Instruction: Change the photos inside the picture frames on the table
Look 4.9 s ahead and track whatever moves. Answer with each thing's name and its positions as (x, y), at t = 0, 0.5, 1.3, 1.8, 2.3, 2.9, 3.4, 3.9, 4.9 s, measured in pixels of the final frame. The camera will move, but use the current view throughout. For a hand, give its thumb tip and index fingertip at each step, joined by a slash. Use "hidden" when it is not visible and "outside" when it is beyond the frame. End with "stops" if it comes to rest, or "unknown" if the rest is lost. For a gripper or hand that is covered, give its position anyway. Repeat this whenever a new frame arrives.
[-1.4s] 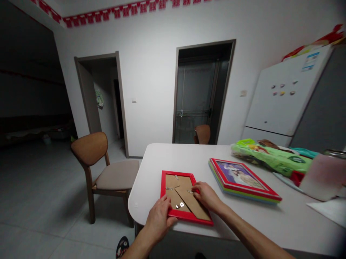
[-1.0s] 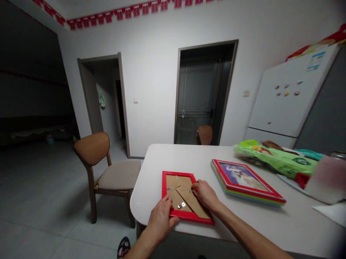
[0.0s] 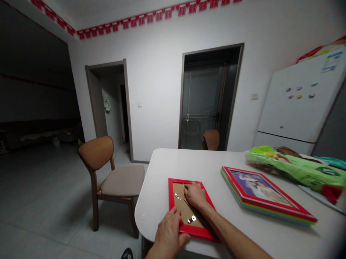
red picture frame: (191, 208) (194, 208) (200, 207) (202, 208) (209, 207) (214, 214) stops
brown backing board with stand: (188, 205) (191, 205) (165, 199) (161, 206) stops
white paper sheet: hidden hidden (201, 205) (201, 205) (207, 200) hidden hidden hidden (219, 204)
left hand: (187, 238)/(182, 213) (187, 237)/(184, 212) (152, 201)/(152, 191) (148, 210)/(145, 196) (230, 231)/(222, 205) (163, 210)/(162, 197) (165, 217)/(166, 207) (174, 219)/(175, 207) (196, 214)/(189, 196)
right hand: (186, 187)/(186, 188) (192, 206)/(192, 199) (188, 198)/(186, 190) (220, 206)/(218, 197) (222, 200)/(223, 184) (230, 207)/(227, 200) (230, 209)/(226, 205) (195, 203)/(193, 200) (226, 199)/(217, 190)

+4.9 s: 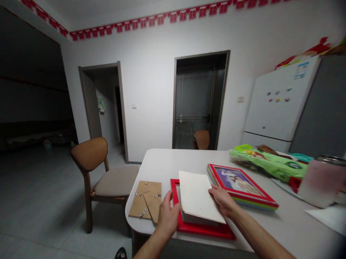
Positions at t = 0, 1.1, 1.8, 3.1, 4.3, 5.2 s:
red picture frame: (197, 208) (192, 205) (193, 205) (190, 204) (182, 204) (182, 204)
brown backing board with stand: (146, 200) (146, 200) (144, 198) (188, 201) (180, 201) (177, 202)
white paper sheet: (199, 196) (190, 202) (192, 203) hidden hidden hidden
left hand: (178, 205)/(174, 191) (186, 227)/(186, 213) (141, 222)/(138, 206) (184, 217)/(186, 214) (181, 231)/(177, 209) (181, 232)/(177, 210)
right hand: (205, 192)/(199, 184) (200, 196)/(202, 195) (153, 214)/(153, 200) (207, 214)/(202, 207) (194, 211)/(187, 207) (187, 226)/(182, 221)

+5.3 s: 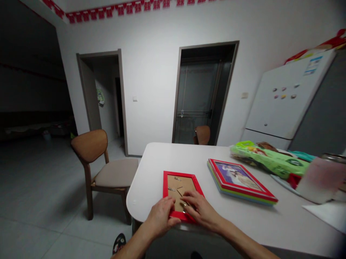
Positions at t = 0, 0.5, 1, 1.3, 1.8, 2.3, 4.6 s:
red picture frame: (183, 196) (182, 198) (181, 198) (182, 199) (181, 201) (184, 201) (178, 157)
stack of colorful picture frames: (239, 181) (239, 181) (239, 181) (239, 181) (239, 181) (239, 181) (179, 168)
left hand: (181, 222)/(177, 202) (179, 225)/(176, 203) (179, 227)/(175, 204) (179, 228)/(175, 208) (177, 231)/(174, 206) (186, 233)/(184, 206) (167, 160)/(164, 160)
right hand: (184, 205)/(179, 202) (172, 188)/(171, 192) (169, 189)/(169, 192) (171, 186)/(170, 187) (176, 178)/(177, 180) (195, 176)/(193, 178) (193, 158)/(191, 157)

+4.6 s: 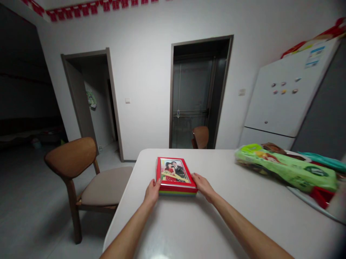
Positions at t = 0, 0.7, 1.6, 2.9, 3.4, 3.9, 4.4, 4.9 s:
red picture frame: (175, 173) (179, 186) (173, 174) outside outside outside stops
brown backing board with stand: hidden hidden hidden outside outside outside (179, 257) (180, 257)
photo of couple in red dress and dark suit: (175, 170) (185, 185) (172, 171) hidden hidden hidden hidden hidden
left hand: (160, 178)/(157, 177) (196, 166)/(175, 142) (159, 179)/(164, 190) outside outside outside/(169, 246) outside/(154, 232) outside/(154, 232)
right hand: (193, 174)/(191, 171) (195, 169)/(198, 144) (172, 190)/(169, 181) (205, 254)/(191, 237) (207, 250)/(196, 232) (202, 246)/(194, 238) (182, 223)/(178, 223) (171, 220)/(169, 214)

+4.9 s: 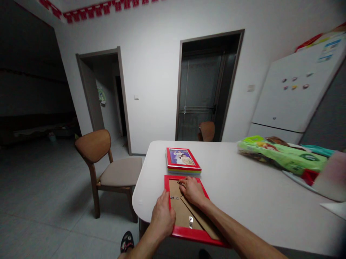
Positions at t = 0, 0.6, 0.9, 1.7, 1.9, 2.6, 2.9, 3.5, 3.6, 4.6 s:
red picture frame: (191, 208) (191, 208) (191, 208) (196, 215) (196, 215) (195, 208) (199, 207) (200, 204) (199, 203) (204, 208)
brown backing board with stand: (189, 205) (189, 205) (189, 206) (187, 198) (171, 194) (151, 198) stops
photo of couple in red dress and dark suit: hidden hidden hidden hidden hidden (196, 204) (196, 204) (196, 198) (196, 195) (173, 199)
left hand: (170, 209)/(169, 191) (170, 209)/(170, 191) (170, 208)/(169, 192) (177, 196)/(175, 190) (160, 186)/(162, 187) (139, 193)/(138, 188) (142, 195)/(139, 186) (219, 237)/(198, 197) (222, 229)/(207, 193) (156, 212)/(153, 197)
right hand: (181, 185)/(179, 183) (177, 196)/(174, 193) (193, 225)/(188, 225) (191, 198)/(185, 188) (179, 193)/(176, 185) (211, 198)/(209, 187) (216, 197)/(213, 184) (211, 190)/(213, 179) (209, 187)/(211, 176) (216, 193)/(216, 188)

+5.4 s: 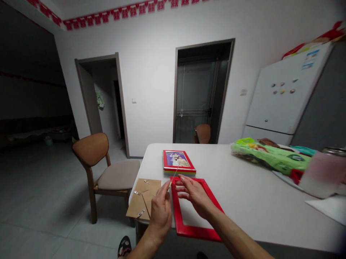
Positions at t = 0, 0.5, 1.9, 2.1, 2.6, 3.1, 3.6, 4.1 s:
brown backing board with stand: (145, 199) (145, 199) (144, 197) (144, 200) (143, 195) (148, 194) (155, 202) (155, 203)
photo of couple in red dress and dark suit: (172, 181) (199, 195) (194, 205) (194, 205) (194, 205) (194, 205) hidden hidden
white paper sheet: hidden hidden hidden hidden (152, 216) (176, 200) (196, 205) (193, 205)
left hand: (168, 197)/(171, 183) (183, 199)/(177, 185) (152, 216)/(156, 201) (143, 198)/(147, 190) (127, 184)/(131, 182) (139, 189)/(142, 184) (164, 214)/(168, 203) (155, 222)/(165, 205)

